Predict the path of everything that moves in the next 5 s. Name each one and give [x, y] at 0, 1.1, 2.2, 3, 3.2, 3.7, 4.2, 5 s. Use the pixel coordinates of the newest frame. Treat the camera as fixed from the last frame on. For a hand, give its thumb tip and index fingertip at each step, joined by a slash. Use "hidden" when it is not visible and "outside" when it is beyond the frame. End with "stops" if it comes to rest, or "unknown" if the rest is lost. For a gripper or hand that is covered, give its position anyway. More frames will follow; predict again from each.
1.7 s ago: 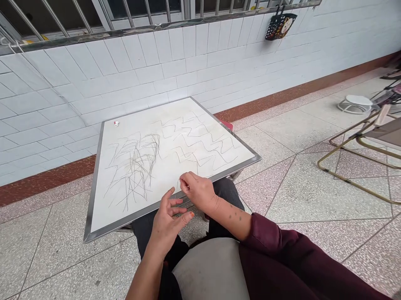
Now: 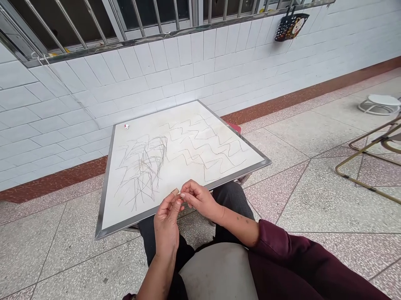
thin bent wire: [180, 194] [182, 198] [179, 202] [177, 208] [182, 206] [186, 205] [189, 203] [185, 197]
left hand: [179, 200]/[177, 191] [180, 200]/[179, 198] [173, 201]/[172, 196] [175, 200]/[173, 195] [180, 204]/[175, 196] [184, 206]/[178, 196] [185, 205]/[182, 194] [190, 205]/[182, 191]
right hand: [180, 195]/[182, 194] [184, 198]/[186, 201] [184, 204]/[182, 209] [181, 212]/[178, 215] [185, 208]/[182, 208] [189, 198]/[190, 203] [191, 197]/[194, 199] [185, 195]/[183, 195]

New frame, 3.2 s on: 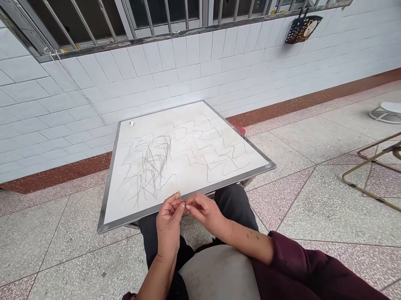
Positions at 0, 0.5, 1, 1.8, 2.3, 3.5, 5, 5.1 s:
thin bent wire: [185, 205] [189, 204] [191, 203] [188, 196] [186, 192] [186, 186] [193, 184] [194, 185]
left hand: [183, 203]/[179, 195] [186, 205]/[181, 195] [188, 204]/[185, 193] [193, 205]/[185, 191] [183, 197]/[180, 184] [176, 187]/[176, 171] [186, 187]/[189, 173] [187, 189]/[189, 173]
right hand: [188, 208]/[185, 207] [193, 198]/[192, 203] [195, 197]/[197, 199] [188, 195]/[186, 194] [192, 198]/[186, 186] [193, 190]/[190, 178] [193, 187]/[191, 186] [194, 188]/[193, 188]

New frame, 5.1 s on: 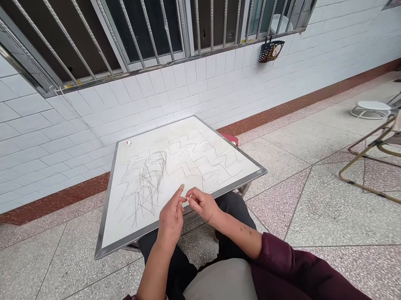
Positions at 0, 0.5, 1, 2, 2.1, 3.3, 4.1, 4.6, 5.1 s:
thin bent wire: [187, 197] [191, 206] [193, 213] [190, 215] [190, 215] [186, 216] [185, 211] [186, 213] [189, 211]
left hand: [181, 202]/[182, 186] [188, 205]/[184, 191] [194, 213]/[190, 200] [186, 213]/[182, 199] [185, 212]/[182, 199] [173, 209]/[170, 199] [171, 210]/[171, 202] [174, 211]/[174, 203] [178, 214]/[177, 205]
right hand: [188, 201]/[187, 200] [192, 205]/[192, 207] [197, 214]/[195, 215] [192, 212]/[188, 215] [192, 213]/[189, 216] [198, 223]/[195, 219] [199, 219]/[196, 212] [201, 215]/[199, 210] [202, 208]/[198, 208]

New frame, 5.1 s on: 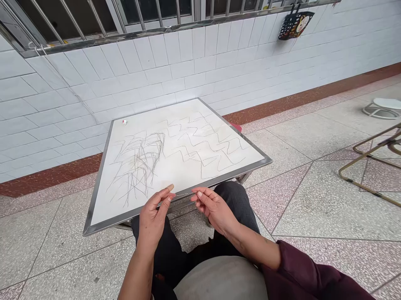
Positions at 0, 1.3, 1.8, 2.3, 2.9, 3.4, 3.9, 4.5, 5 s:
thin bent wire: [183, 195] [181, 197] [179, 197] [180, 198] [183, 200] [187, 202] [187, 205] [186, 215] [183, 209]
left hand: [171, 197]/[171, 188] [168, 195]/[172, 190] [167, 194]/[171, 189] [167, 194]/[170, 187] [174, 198]/[177, 188] [184, 206]/[185, 190] [186, 208]/[184, 190] [183, 214]/[186, 197] [175, 208]/[178, 193]
right hand: [198, 192]/[193, 192] [193, 199]/[188, 200] [195, 196]/[188, 196] [191, 201]/[190, 198] [190, 202]/[186, 199] [192, 201]/[187, 200] [192, 203]/[187, 204] [194, 211]/[188, 214] [189, 209]/[187, 208]

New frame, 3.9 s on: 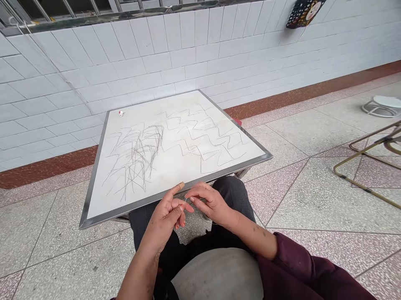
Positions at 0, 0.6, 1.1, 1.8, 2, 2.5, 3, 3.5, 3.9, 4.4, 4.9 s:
thin bent wire: [186, 201] [186, 211] [183, 205] [184, 204] [184, 206] [174, 204] [180, 200] [187, 208] [186, 211] [189, 213] [186, 207]
left hand: [185, 203]/[183, 185] [183, 210]/[185, 193] [174, 204]/[177, 188] [179, 203]/[180, 195] [183, 204]/[181, 197] [162, 195]/[155, 187] [173, 194]/[168, 185] [179, 202]/[178, 196] [181, 205]/[179, 199] [182, 207]/[178, 198] [177, 208]/[173, 204]
right hand: [191, 199]/[187, 199] [193, 207]/[187, 210] [188, 205]/[186, 203] [186, 209]/[189, 201] [186, 212]/[188, 206] [191, 203]/[187, 207] [189, 207]/[186, 205] [195, 213]/[187, 213] [193, 219]/[189, 227] [196, 219]/[192, 223] [191, 209]/[193, 208]

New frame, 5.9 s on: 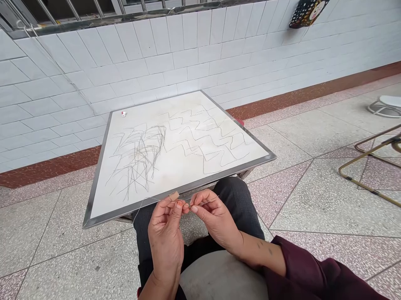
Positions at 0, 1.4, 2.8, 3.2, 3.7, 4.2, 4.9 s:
thin bent wire: [188, 207] [187, 206] [182, 153] [182, 157] stops
left hand: [180, 204]/[175, 196] [189, 205]/[183, 193] [188, 167]/[184, 163] [184, 187]/[185, 184] [173, 197]/[177, 194] [124, 196]/[124, 187] [104, 188]/[105, 178]
right hand: [193, 209]/[197, 206] [192, 210]/[195, 204] [215, 195]/[213, 196] [204, 203]/[203, 206] [195, 213]/[196, 217] [193, 217]/[193, 222] [194, 217]/[194, 221]

